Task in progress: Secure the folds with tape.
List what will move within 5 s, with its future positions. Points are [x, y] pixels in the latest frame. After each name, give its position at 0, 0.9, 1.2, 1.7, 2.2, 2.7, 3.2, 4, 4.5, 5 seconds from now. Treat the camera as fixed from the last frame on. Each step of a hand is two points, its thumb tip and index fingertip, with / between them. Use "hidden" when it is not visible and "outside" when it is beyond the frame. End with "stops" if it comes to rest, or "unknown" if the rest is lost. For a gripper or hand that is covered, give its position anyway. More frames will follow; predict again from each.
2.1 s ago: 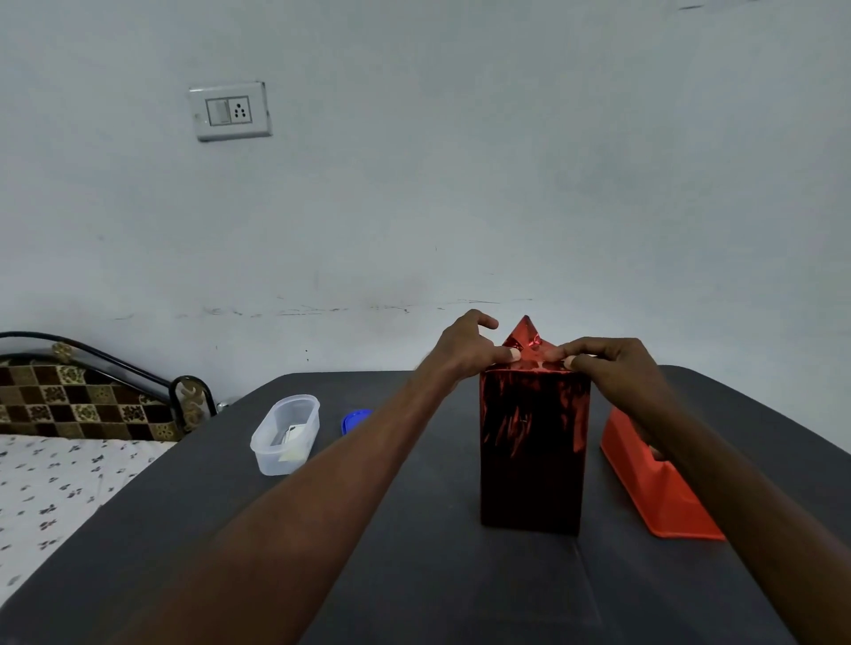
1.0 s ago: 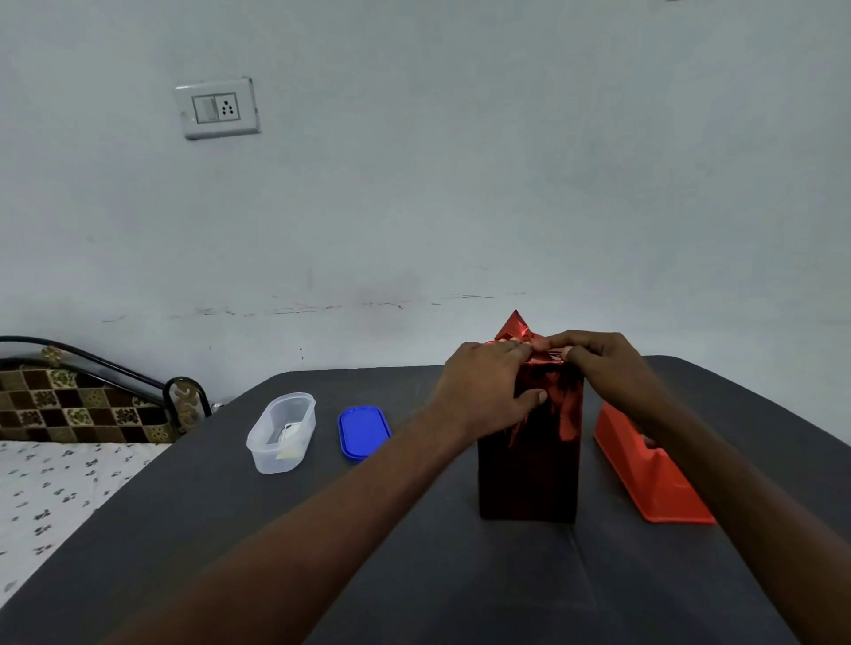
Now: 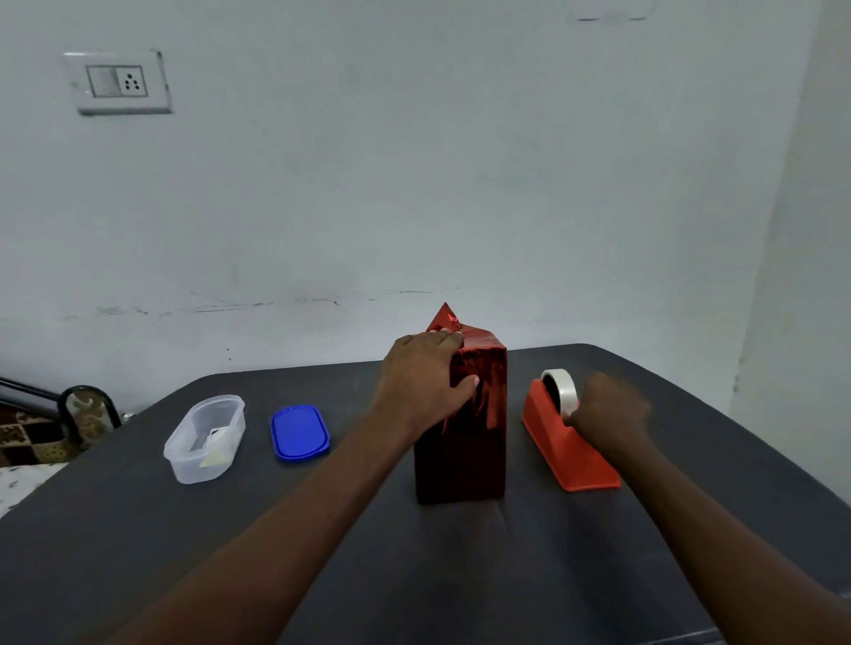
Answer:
clear tape strip: hidden [596, 435] [597, 445] [599, 443] [561, 370] [479, 333] [471, 339] stops
right hand: [576, 413]/[588, 399] [608, 438]/[609, 460] [600, 449]/[599, 456] [594, 451]/[593, 457] [568, 370]/[565, 382] [480, 329]/[490, 337] [472, 333]/[509, 345] [475, 333]/[470, 352] [473, 337]/[473, 352] [473, 345]/[471, 360]

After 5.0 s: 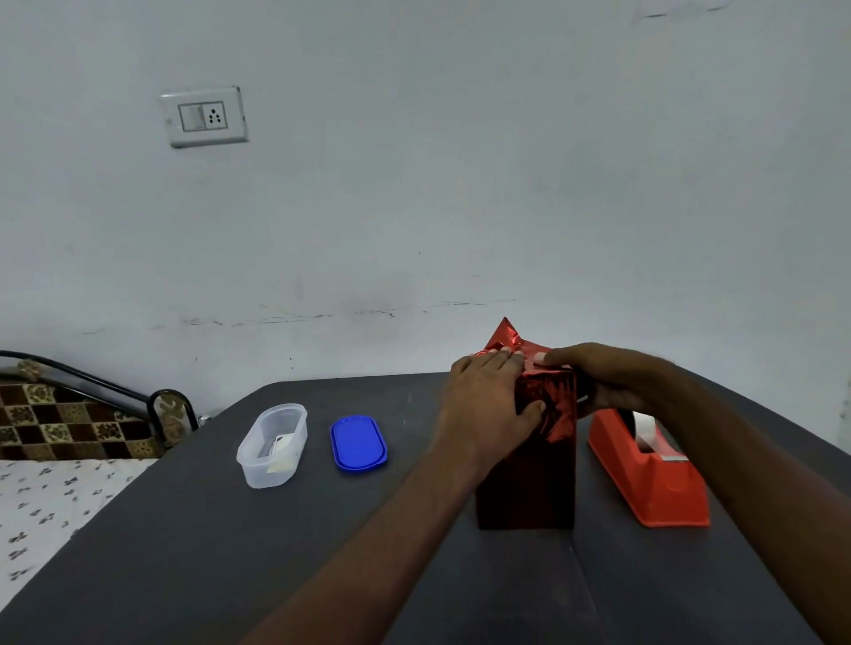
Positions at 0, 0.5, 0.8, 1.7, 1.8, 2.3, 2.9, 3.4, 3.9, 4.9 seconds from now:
clear tape strip: hidden hidden hidden [672, 446] [678, 470] [679, 475] [579, 349] [524, 344] [519, 343] [514, 356]
left hand: [544, 393]/[524, 342] [542, 390]/[521, 338] [533, 393]/[512, 342] [542, 392]/[519, 340] [543, 394]/[519, 343] [543, 397]/[520, 344] [557, 406]/[533, 348] [519, 337]/[518, 336] [514, 330]/[502, 306] [501, 363]/[485, 332]
right hand: [537, 361]/[533, 378] [563, 355]/[552, 383] [635, 424]/[641, 424] [684, 447]/[691, 470] [689, 468]/[688, 490] [683, 490]/[675, 496] [585, 337]/[583, 348] [531, 341]/[534, 350] [529, 333]/[531, 340] [543, 341]/[530, 349]

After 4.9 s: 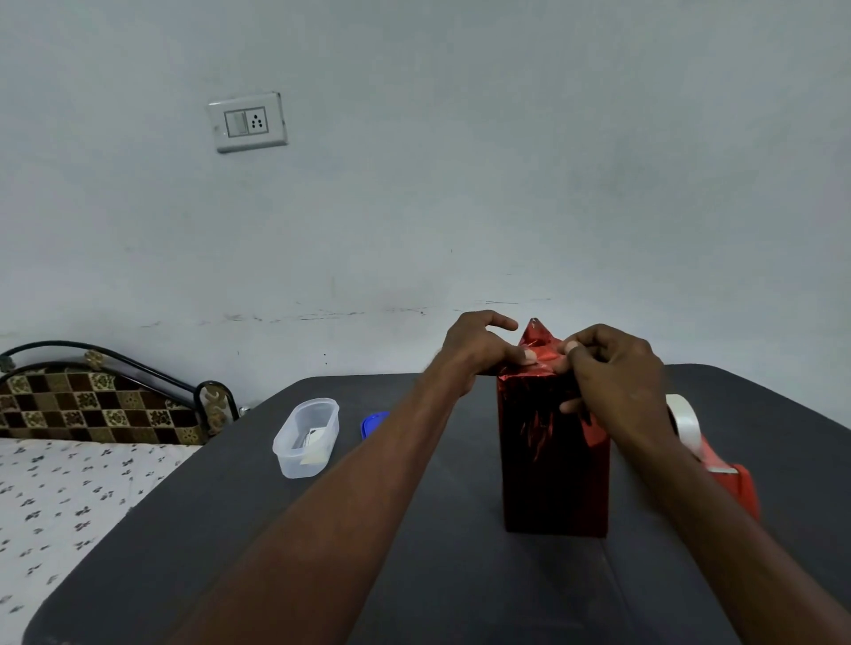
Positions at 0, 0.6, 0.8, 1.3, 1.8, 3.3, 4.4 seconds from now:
left hand: [532, 363]/[516, 331] [524, 358]/[511, 351] [504, 346]/[504, 358] [543, 361]/[523, 365] [528, 354]/[510, 357] [544, 331]/[550, 325] [544, 327]/[541, 327]
right hand: [576, 341]/[563, 350] [573, 344]/[560, 352] [576, 348]/[562, 355] [577, 355]/[558, 355] [575, 356]/[559, 360] [582, 396]/[568, 378] [571, 364]/[574, 381]

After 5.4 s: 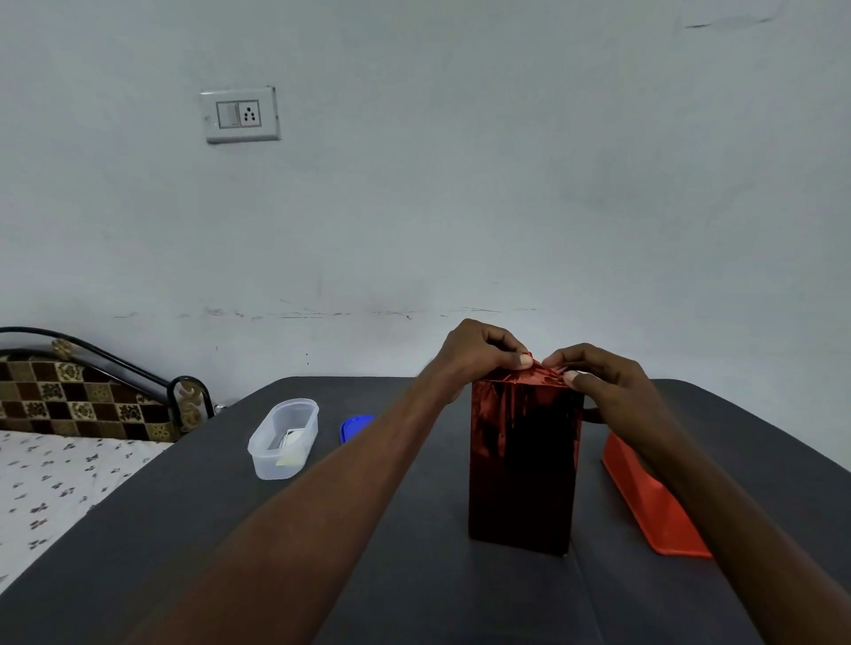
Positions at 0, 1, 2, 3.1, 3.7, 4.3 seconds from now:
clear tape strip: hidden hidden hidden [699, 504] [707, 503] [543, 361]
left hand: [529, 364]/[526, 357] [505, 346]/[515, 346] [539, 394]/[520, 345] [552, 402]/[531, 355] [559, 403]/[535, 355] [546, 401]/[522, 354]
right hand: [570, 376]/[547, 369] [575, 370]/[546, 367] [659, 434]/[663, 449] [714, 509]/[705, 521] [713, 510]/[702, 518] [546, 355]/[549, 357]

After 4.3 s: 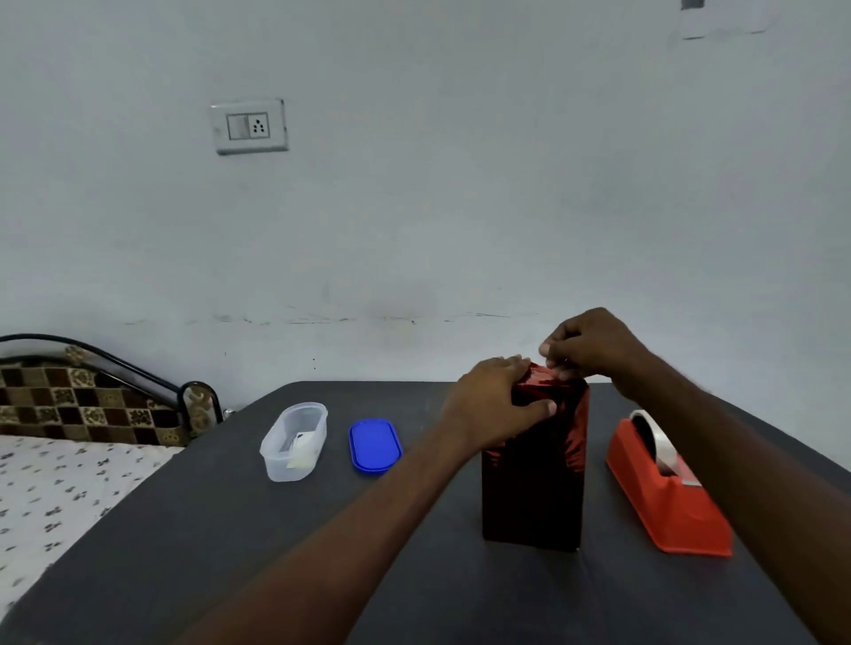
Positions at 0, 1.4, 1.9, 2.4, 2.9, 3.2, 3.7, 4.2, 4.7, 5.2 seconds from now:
left hand: [548, 401]/[525, 355] [515, 355]/[502, 378] [532, 363]/[507, 367] [525, 332]/[532, 358] [542, 344]/[509, 374] [521, 341]/[509, 368] [516, 353]/[505, 369] [511, 341]/[507, 364] [503, 422]/[488, 392] [487, 421]/[485, 436]
right hand: [549, 356]/[551, 359] [542, 358]/[547, 376] [546, 357]/[547, 376] [549, 357]/[549, 379] [551, 356]/[550, 378] [552, 356]/[553, 380] [553, 355]/[552, 378] [559, 359]/[558, 377] [561, 424]/[569, 405] [541, 414]/[555, 438]

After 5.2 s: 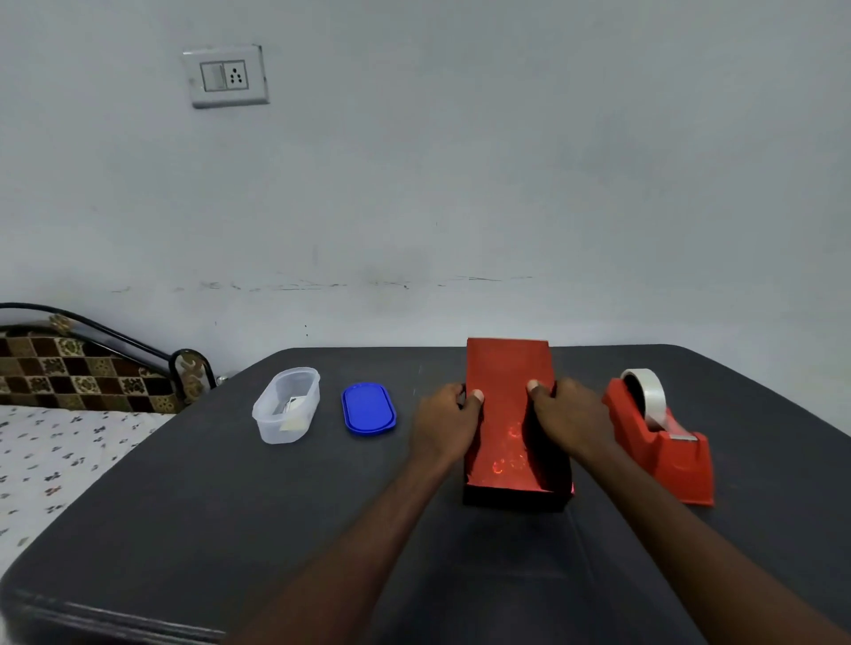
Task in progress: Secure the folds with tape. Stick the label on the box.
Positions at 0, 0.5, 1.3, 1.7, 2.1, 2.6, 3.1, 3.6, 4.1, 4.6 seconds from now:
red foil-wrapped box: [515, 423] [501, 459] [493, 458] stops
small white gift label: [295, 411] [295, 411] [295, 411] [295, 411] [295, 411] [294, 407] [293, 403] [292, 400] [286, 375] [406, 336]
left hand: [479, 385]/[476, 400] [477, 425]/[466, 452] [298, 420]/[294, 401] [259, 407]/[280, 410] [289, 414]/[304, 392] [286, 422]/[301, 410] [290, 414]/[298, 404] [291, 417]/[294, 394] [274, 360]/[281, 360] [384, 311]/[385, 317]
right hand: [533, 378]/[546, 402] [523, 418]/[537, 449] [306, 450]/[337, 402] [278, 466]/[313, 430] [278, 463]/[312, 438] [280, 465]/[313, 440] [279, 466]/[312, 439] [281, 469]/[311, 410] [303, 444]/[322, 413] [439, 346]/[433, 353]

